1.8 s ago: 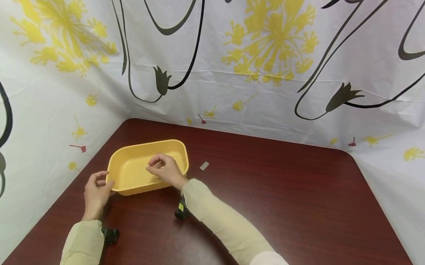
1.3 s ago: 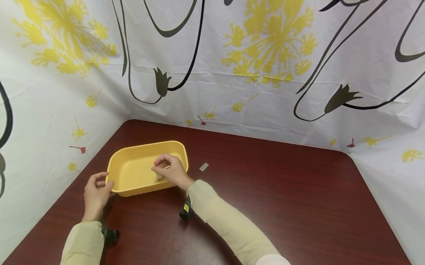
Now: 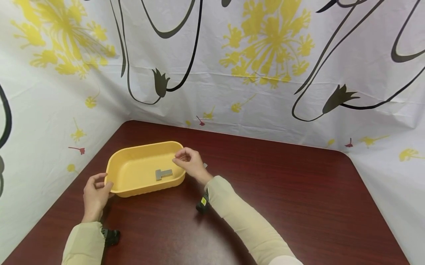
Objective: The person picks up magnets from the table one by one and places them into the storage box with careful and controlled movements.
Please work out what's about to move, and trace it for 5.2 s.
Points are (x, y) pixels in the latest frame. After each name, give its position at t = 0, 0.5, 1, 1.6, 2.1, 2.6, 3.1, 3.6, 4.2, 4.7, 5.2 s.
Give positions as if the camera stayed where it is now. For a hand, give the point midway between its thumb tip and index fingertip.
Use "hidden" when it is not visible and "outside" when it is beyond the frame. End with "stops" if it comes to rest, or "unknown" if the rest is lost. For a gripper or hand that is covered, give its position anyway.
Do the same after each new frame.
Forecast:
right hand: (178, 159) (187, 157) (194, 156) (200, 157) (204, 158) (205, 158) (207, 160) (208, 161) stops

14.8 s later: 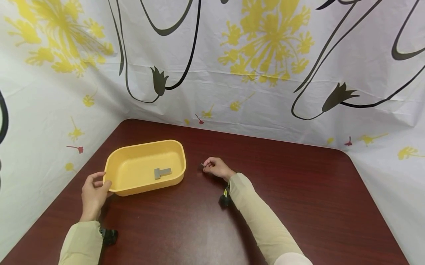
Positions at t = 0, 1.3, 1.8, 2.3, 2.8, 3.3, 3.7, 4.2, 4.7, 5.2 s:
flat gray rectangular magnet: (203, 166) (207, 163) (206, 163) (205, 162) (202, 161) (197, 160) (193, 159) (187, 158) (181, 159) (174, 159)
right hand: (207, 168) (211, 166) (211, 166) (209, 165) (207, 164) (202, 164) (198, 163) (192, 161) (186, 162) (179, 162)

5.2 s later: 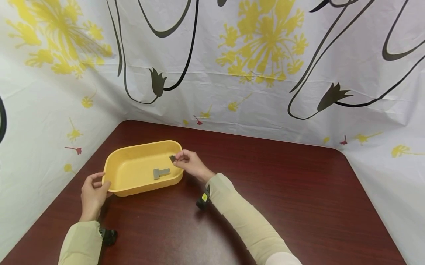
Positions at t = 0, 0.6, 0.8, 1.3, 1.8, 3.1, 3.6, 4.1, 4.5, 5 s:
flat gray rectangular magnet: (173, 159) (166, 158) (163, 158) (159, 157) (150, 162) (144, 163) (147, 165) stops
right hand: (178, 162) (171, 161) (169, 162) (163, 161) (155, 165) (149, 166) stops

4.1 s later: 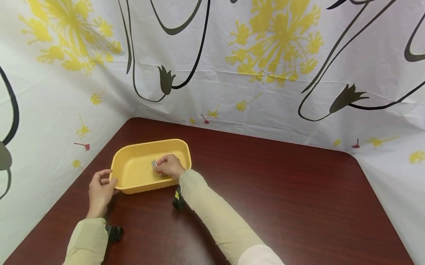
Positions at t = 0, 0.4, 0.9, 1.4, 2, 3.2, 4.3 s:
flat gray rectangular magnet: (154, 165) (154, 165) (154, 165) (157, 170) (160, 173) stops
right hand: (159, 168) (159, 168) (158, 167) (159, 166) (159, 163) (158, 162) (168, 168)

